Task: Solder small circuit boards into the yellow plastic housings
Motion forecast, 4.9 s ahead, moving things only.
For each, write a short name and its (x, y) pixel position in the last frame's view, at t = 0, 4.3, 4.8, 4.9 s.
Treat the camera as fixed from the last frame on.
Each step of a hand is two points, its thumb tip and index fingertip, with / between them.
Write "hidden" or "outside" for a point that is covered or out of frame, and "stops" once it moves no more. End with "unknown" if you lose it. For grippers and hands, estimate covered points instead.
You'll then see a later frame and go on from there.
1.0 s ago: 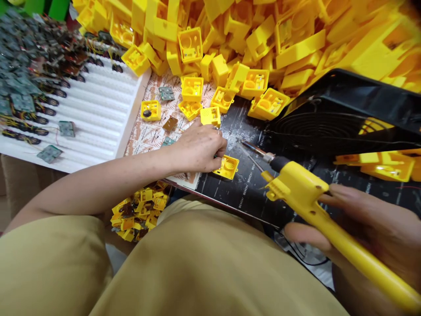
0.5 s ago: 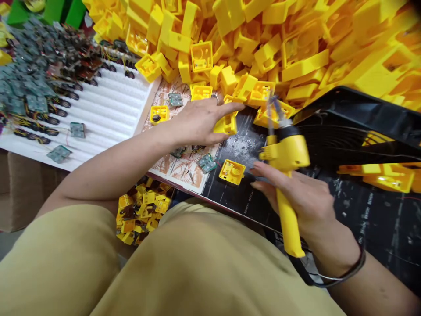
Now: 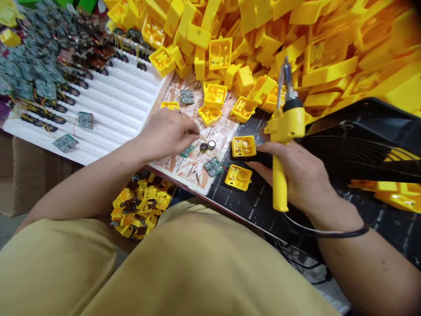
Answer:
yellow soldering gun: (287, 126) (300, 207) (282, 203) (288, 199)
left hand: (199, 134)/(198, 135) (228, 160)/(223, 164) stops
right hand: (252, 164)/(256, 150) (304, 229)/(311, 213) (288, 219)/(296, 222) unknown

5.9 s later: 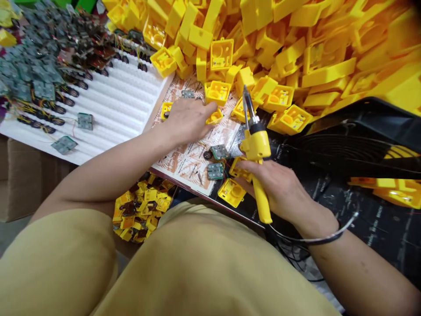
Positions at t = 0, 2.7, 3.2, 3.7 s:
yellow soldering gun: (257, 146) hidden (299, 192) (285, 191)
yellow plastic housing: (240, 169) (245, 190) stops
yellow plastic housing: (214, 116) (237, 161) stops
left hand: (210, 128)/(212, 115) (224, 156)/(218, 156) (223, 154)/(223, 156) (226, 150)/(225, 153)

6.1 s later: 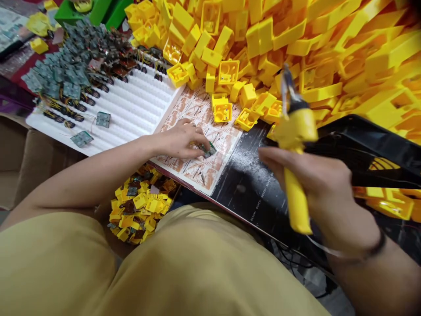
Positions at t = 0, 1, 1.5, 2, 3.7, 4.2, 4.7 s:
yellow soldering gun: (296, 132) (280, 162) (290, 167) (286, 220) hidden (279, 213) (303, 215)
yellow plastic housing: (222, 112) (248, 177) (239, 179) stops
small green circuit board: (208, 149) (209, 174) hidden hidden hidden hidden hidden
left hand: (202, 151)/(205, 150) (225, 167)/(226, 166) (226, 173)/(226, 175) (225, 175)/(221, 176) (230, 168)/(228, 171) stops
right hand: (254, 154)/(246, 145) (255, 190)/(258, 175) (250, 199)/(256, 182) (290, 243)/(294, 223) unknown

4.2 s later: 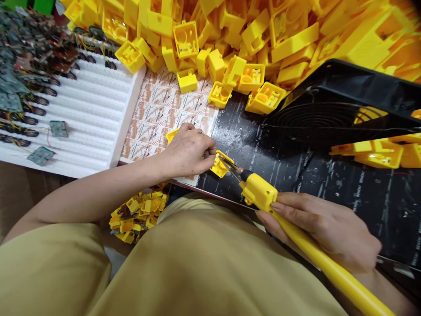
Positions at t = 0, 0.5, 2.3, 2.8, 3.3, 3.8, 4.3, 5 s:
yellow soldering gun: (261, 192) (285, 189) (253, 157) (251, 154) (250, 150) (249, 147) (268, 154) (269, 148)
yellow plastic housing: (221, 164) (221, 164) (220, 173) (148, 214) hidden hidden hidden hidden
yellow plastic housing: (172, 136) (172, 136) (172, 136) (172, 136) (196, 125) (231, 180) (242, 176) (243, 171)
yellow plastic housing: (220, 94) (220, 94) (220, 94) (220, 94) (220, 94) (214, 122) (212, 161) (221, 166)
left hand: (211, 156)/(210, 158) (211, 157)/(209, 159) (199, 171)/(215, 163) (144, 220)/(142, 221) (204, 136)/(206, 115) (215, 133)/(214, 116) (207, 168)/(223, 146) (228, 157)/(229, 131)
right hand: (266, 208)/(267, 213) (281, 211)/(288, 201) (227, 190)/(231, 163) unknown

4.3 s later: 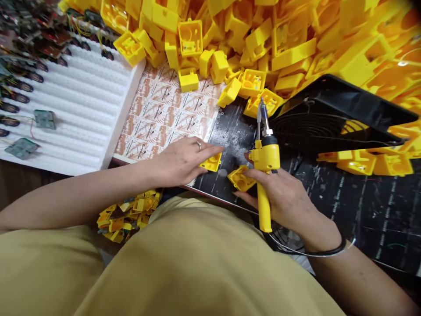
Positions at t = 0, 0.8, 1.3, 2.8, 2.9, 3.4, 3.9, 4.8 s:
yellow soldering gun: (266, 158) (267, 153) (268, 151) (265, 160) (259, 159) (270, 143) (260, 153) (247, 140)
yellow plastic housing: (241, 178) (242, 173) (239, 170) (247, 171) stops
yellow plastic housing: (211, 162) (224, 169) stops
yellow plastic housing: (230, 92) (230, 92) (197, 134) (203, 163) stops
small green circuit board: (45, 118) (45, 118) (45, 118) (2, 88) (138, 141) (219, 174) (209, 188) hidden
left hand: (205, 168)/(223, 148) (228, 159)/(230, 133) (199, 148)/(193, 137) (27, 87)/(39, 84) (142, 143)/(147, 132) (202, 186)/(215, 156) (215, 179)/(216, 170) (190, 165)/(186, 167)
right hand: (240, 193)/(245, 174) (243, 183)/(243, 170) (236, 185)/(239, 168) (242, 185)/(232, 177) (227, 187)/(224, 171) (222, 187)/(238, 170) (216, 197)/(232, 181) (207, 189)/(213, 164)

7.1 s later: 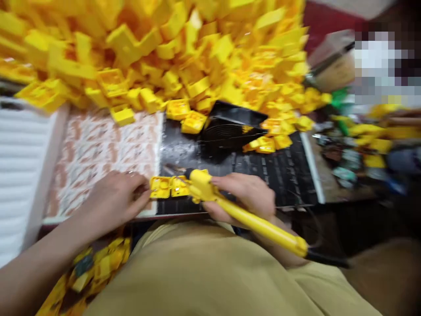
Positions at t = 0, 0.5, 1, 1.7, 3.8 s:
yellow soldering gun: (203, 186) (211, 181) (208, 183) (199, 197) hidden
right hand: (206, 201)/(211, 185) (207, 202)/(211, 178) (212, 205)/(215, 181) (205, 207)/(207, 205) unknown

